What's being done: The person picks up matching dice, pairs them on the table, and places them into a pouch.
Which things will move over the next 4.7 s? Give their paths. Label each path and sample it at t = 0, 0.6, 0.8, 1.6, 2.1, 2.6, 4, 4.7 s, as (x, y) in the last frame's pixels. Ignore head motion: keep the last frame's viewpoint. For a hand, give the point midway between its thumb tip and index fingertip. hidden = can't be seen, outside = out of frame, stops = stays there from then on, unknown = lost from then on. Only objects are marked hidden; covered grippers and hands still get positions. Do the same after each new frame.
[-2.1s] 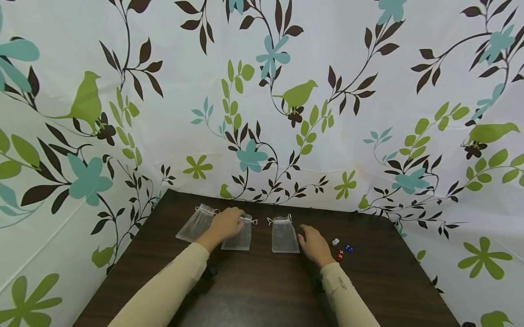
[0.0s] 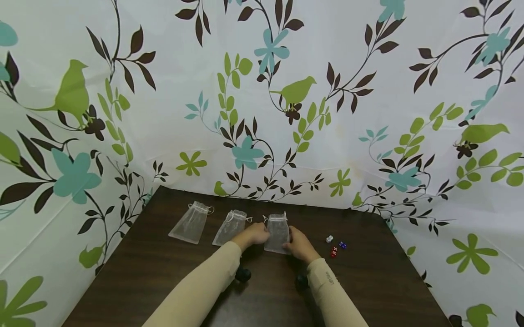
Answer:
sheer white drawstring pouch: (278, 234) (276, 234) (275, 234) (271, 238) (271, 240) (271, 243) stops
left hand: (266, 239) (263, 239) (264, 234) stops

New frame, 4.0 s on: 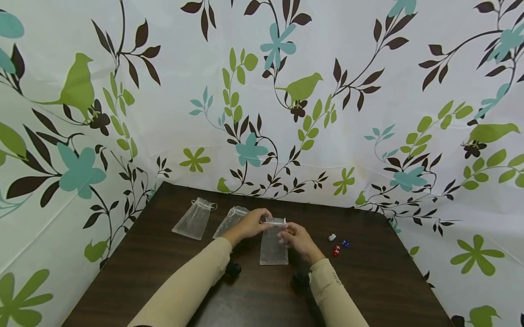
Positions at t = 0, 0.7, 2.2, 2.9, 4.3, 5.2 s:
sheer white drawstring pouch: (274, 243) (273, 243) (274, 230) (276, 232) (272, 231) (271, 231)
left hand: (270, 226) (268, 228) (274, 229) (268, 239) (264, 243) (263, 243)
right hand: (278, 234) (278, 233) (279, 235) (285, 236) (334, 245) (333, 250)

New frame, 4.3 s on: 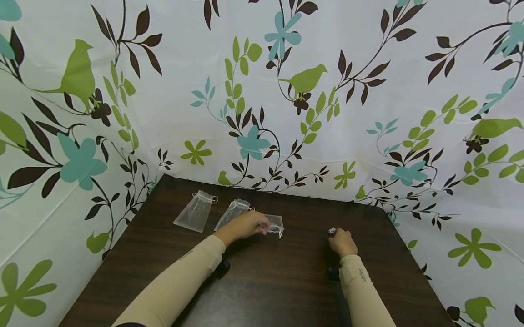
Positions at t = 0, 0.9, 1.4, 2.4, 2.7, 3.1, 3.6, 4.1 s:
right hand: (334, 239) (334, 244) (333, 244) (329, 241) (327, 240) (325, 241) (321, 241) (319, 240)

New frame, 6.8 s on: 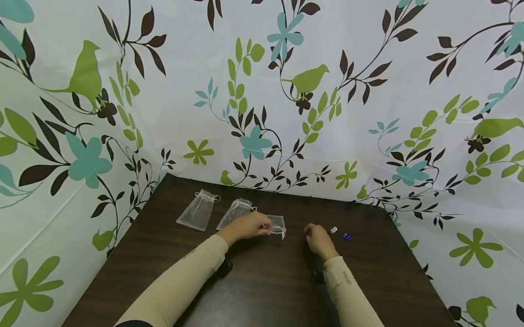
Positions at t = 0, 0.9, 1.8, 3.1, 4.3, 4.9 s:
pair of red dice: (308, 233) (302, 232) (300, 232) (295, 230) (289, 227) (283, 228)
right hand: (306, 237) (299, 236) (297, 236) (290, 235) (284, 231) (281, 231)

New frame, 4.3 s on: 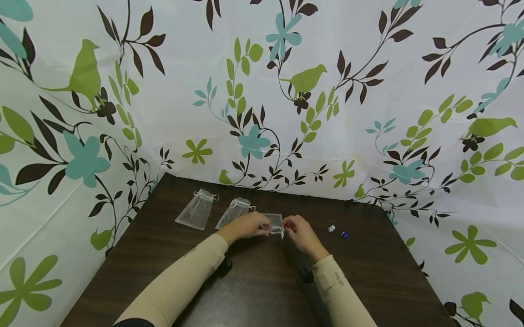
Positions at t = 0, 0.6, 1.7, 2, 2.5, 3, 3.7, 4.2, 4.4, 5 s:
pair of red dice: (287, 225) (282, 227) (282, 231) (281, 231) (275, 233) stops
right hand: (283, 229) (279, 230) (277, 235) (277, 236) (277, 236) (276, 237) stops

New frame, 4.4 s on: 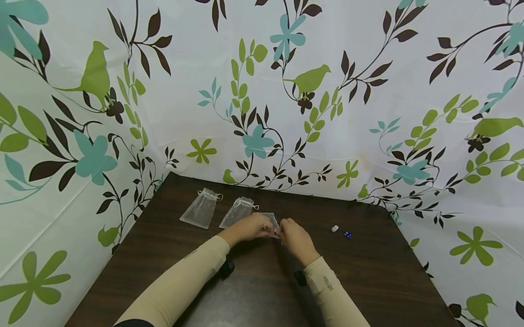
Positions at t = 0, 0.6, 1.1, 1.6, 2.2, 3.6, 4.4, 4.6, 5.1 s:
left hand: (269, 240) (269, 237) (271, 229) (272, 223) (270, 218) (262, 218) stops
right hand: (278, 235) (277, 239) (282, 235) (288, 227) (289, 226) (292, 223) (295, 224) stops

